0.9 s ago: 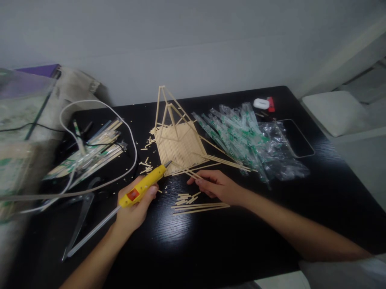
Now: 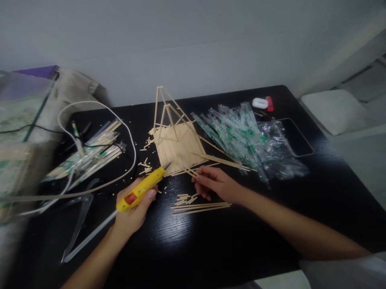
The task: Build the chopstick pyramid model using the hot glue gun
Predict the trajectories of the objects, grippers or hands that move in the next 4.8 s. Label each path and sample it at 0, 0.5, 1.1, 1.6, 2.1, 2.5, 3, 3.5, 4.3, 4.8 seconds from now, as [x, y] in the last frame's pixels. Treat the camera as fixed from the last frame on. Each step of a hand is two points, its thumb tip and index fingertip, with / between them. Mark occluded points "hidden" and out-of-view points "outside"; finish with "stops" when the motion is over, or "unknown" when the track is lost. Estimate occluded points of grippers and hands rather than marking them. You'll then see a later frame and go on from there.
yellow hot glue gun: [142, 189] [149, 191] [148, 186] [169, 169] stops
glued pair of chopsticks: [194, 173] [194, 174] [193, 175] [196, 182] [195, 211] stops
left hand: [153, 188]/[156, 190] [159, 192]/[158, 195] [159, 184]/[156, 183] [161, 182]/[162, 171] [172, 179]/[178, 159] [217, 228]/[243, 199] [223, 229]/[226, 188] [215, 206]/[219, 165] [213, 206]/[206, 166] [182, 185]/[183, 170]
right hand: [194, 178]/[194, 183] [193, 180]/[190, 180] [192, 180]/[195, 184] [201, 173]/[201, 172] [298, 86]/[201, 95] [339, 93]/[214, 83] unknown

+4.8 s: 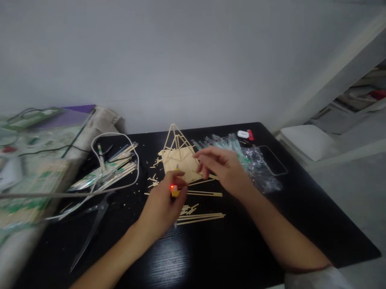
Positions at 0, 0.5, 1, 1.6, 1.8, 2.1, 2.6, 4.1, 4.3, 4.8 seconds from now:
glued pair of chopsticks: [200, 193] [193, 193] [190, 200] [190, 194] [190, 195] [190, 196] [190, 195] stops
left hand: [186, 189]/[186, 178] [168, 193]/[171, 189] [176, 202]/[178, 199] [173, 199]/[175, 198] [173, 200]/[174, 200] [173, 201]/[175, 201] [173, 199]/[174, 199] stops
right hand: [199, 156]/[193, 158] [213, 196]/[207, 195] [204, 198]/[204, 202] [209, 191]/[211, 197] [208, 191]/[209, 196] [208, 193]/[210, 198] [208, 194]/[210, 196] [203, 190]/[206, 195] stops

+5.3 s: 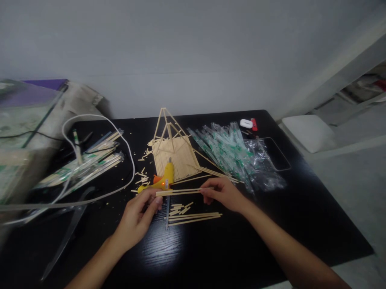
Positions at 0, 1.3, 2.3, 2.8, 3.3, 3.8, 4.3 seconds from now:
left hand: [159, 198]/[163, 198] [156, 195]/[159, 201] [158, 196]/[161, 195] [158, 196]/[160, 199] [161, 198]/[163, 200] [162, 200]/[163, 206] [164, 202]/[166, 209]

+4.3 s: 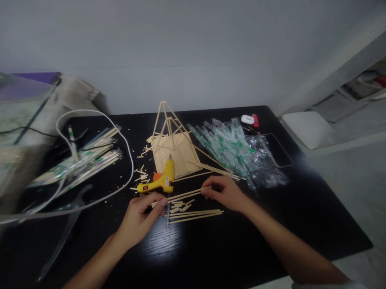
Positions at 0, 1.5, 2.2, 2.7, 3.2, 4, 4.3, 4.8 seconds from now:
glued pair of chopsticks: [180, 196] [181, 192] [181, 191] [182, 190] [183, 194] [183, 192] [192, 175] [193, 162]
left hand: [165, 199]/[167, 207] [161, 197]/[156, 199] [162, 197]/[160, 193] [164, 198]/[165, 194] [163, 198]/[162, 205] [162, 197]/[162, 203] [156, 199]/[159, 214] [158, 199]/[160, 214]
right hand: [199, 191]/[201, 192] [199, 188]/[201, 190] [201, 185]/[203, 188] [203, 181]/[205, 188] [203, 179]/[209, 194] [202, 180]/[208, 192] [210, 169]/[210, 181] [212, 167]/[210, 167]

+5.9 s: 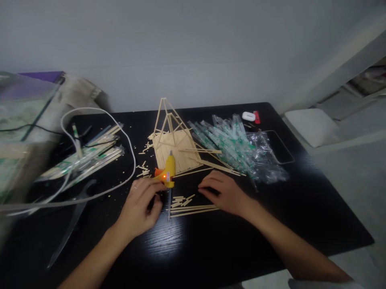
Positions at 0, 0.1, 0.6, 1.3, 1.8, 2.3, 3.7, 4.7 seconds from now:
yellow hot glue gun: [169, 172] [169, 172] [169, 172] [162, 178] [144, 179] [144, 178] [152, 181] [150, 191]
single wooden chopstick: [194, 207] [194, 207] [194, 207] [182, 205] [186, 185] [186, 183] [187, 177] [216, 177]
left hand: [157, 195]/[166, 188] [154, 192]/[164, 181] [156, 186]/[162, 169] [155, 184]/[158, 168] [156, 184]/[157, 181] [156, 181]/[157, 179] [160, 185]/[160, 180] [151, 200]/[152, 199]
right hand: [200, 189]/[198, 190] [196, 200]/[196, 201] [195, 206]/[197, 207] [194, 203]/[197, 205] [202, 188]/[200, 193] [201, 184]/[197, 184] [180, 186]/[181, 189] [181, 186]/[181, 190]

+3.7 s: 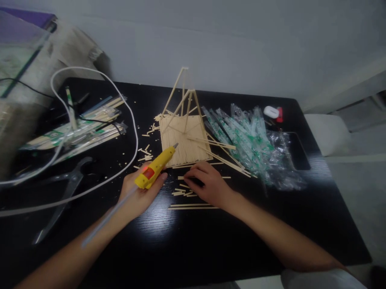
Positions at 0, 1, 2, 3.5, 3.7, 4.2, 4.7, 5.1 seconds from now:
yellow hot glue gun: [155, 168] [153, 180] [156, 182] [171, 170] stops
single wooden chopstick: [208, 177] [237, 180] [239, 179] [240, 179] [240, 178] [250, 180] [246, 178] [220, 180]
left hand: [164, 173]/[163, 168] [152, 189]/[153, 188] [155, 190]/[151, 192] [178, 178]/[172, 172] stops
right hand: [185, 178]/[185, 180] [185, 177]/[186, 181] [186, 177]/[186, 181] [184, 178]/[185, 180] [184, 177]/[185, 180] [189, 178]/[189, 179] [189, 179]/[188, 178] [187, 204]/[189, 203]

